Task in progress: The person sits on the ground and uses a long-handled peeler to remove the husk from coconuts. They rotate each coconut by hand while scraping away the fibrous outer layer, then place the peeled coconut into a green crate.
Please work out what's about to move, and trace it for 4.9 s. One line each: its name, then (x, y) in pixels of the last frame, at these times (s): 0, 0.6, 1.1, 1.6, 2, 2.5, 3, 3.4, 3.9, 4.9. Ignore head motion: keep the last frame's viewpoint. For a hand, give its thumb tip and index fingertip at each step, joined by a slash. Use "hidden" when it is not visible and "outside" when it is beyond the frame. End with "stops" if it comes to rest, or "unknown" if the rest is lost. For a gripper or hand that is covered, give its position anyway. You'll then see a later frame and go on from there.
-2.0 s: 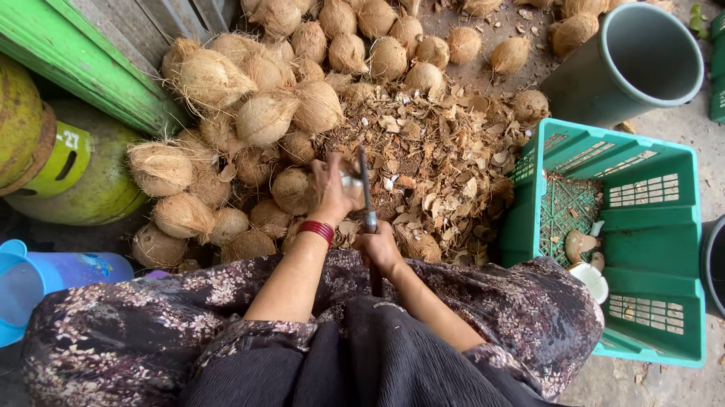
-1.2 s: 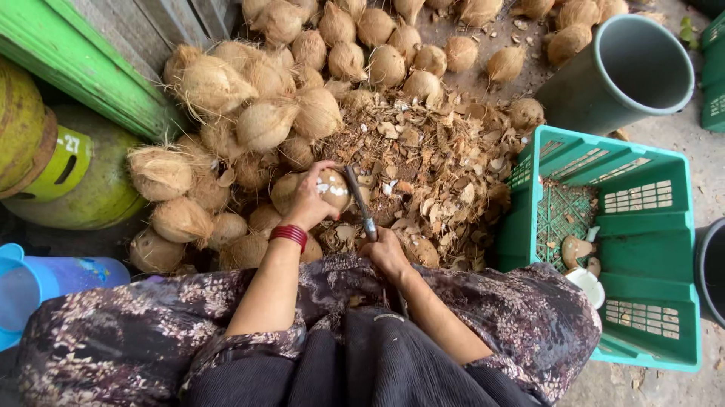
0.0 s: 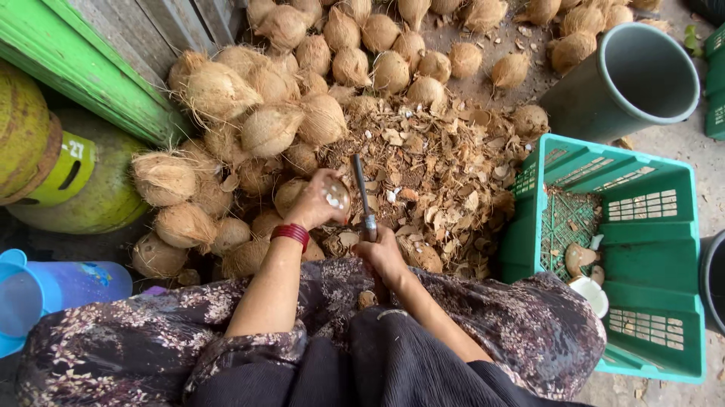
left hand: (347, 219)/(334, 168) (350, 224)/(335, 177) (346, 226)/(335, 175) (345, 216)/(332, 179) (344, 201)/(314, 171) (345, 215)/(335, 169) (346, 221)/(335, 176) (344, 220)/(335, 178) (346, 225)/(339, 179) (341, 221)/(336, 179)

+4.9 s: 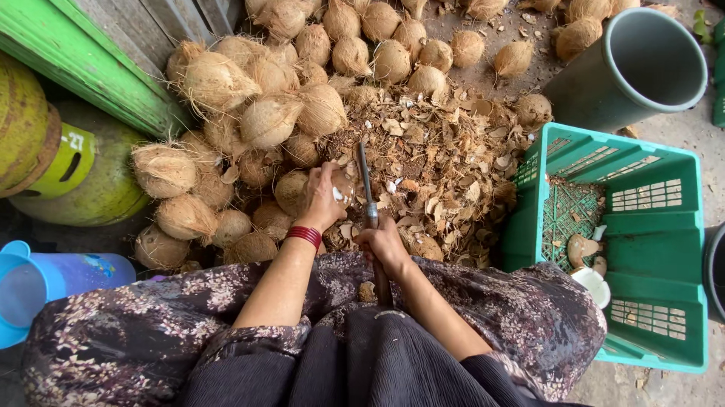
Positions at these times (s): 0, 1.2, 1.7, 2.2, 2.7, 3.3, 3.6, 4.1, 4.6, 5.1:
left hand: (341, 209)/(335, 168) (352, 208)/(330, 171) (341, 208)/(320, 164) (340, 211)/(328, 166) (335, 217)/(329, 168) (345, 212)/(332, 167) (351, 213)/(323, 173) stops

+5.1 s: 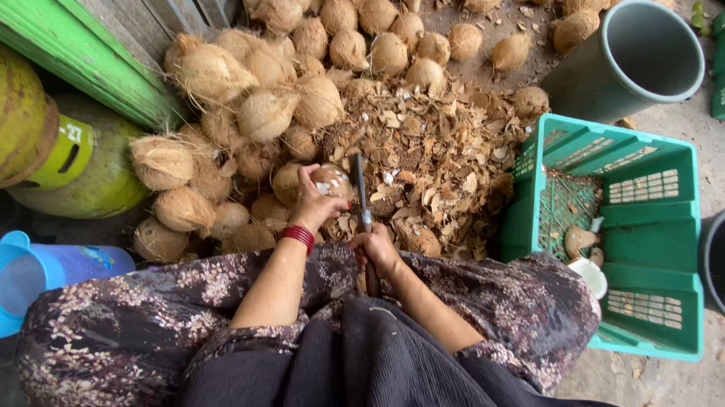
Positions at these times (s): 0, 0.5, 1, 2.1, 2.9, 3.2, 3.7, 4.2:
long-handled peeling blade: (364, 209) (365, 211) (378, 206) (353, 212) (364, 205) (369, 221) (370, 228) (377, 212)
peeled coconut with white patches: (330, 185) (318, 192) (327, 189) (314, 192) (637, 238) (568, 228) stops
fibrous tan coconut: (317, 102) (317, 102) (317, 102) (317, 102) (317, 102) (317, 102) (330, 129) (337, 184)
left hand: (348, 207)/(318, 170) (320, 190)/(312, 176) (315, 195)/(321, 159) (324, 196)/(314, 170) (564, 253)/(578, 206) (349, 118)/(375, 82) (353, 165)/(309, 111) (358, 190)/(334, 153)
right hand: (353, 244)/(358, 241) (356, 244)/(361, 240) (366, 237)/(372, 232) (351, 246)/(353, 238) (362, 247)/(363, 240) (369, 254)/(370, 248) (364, 258)/(369, 249) (363, 234)/(366, 232)

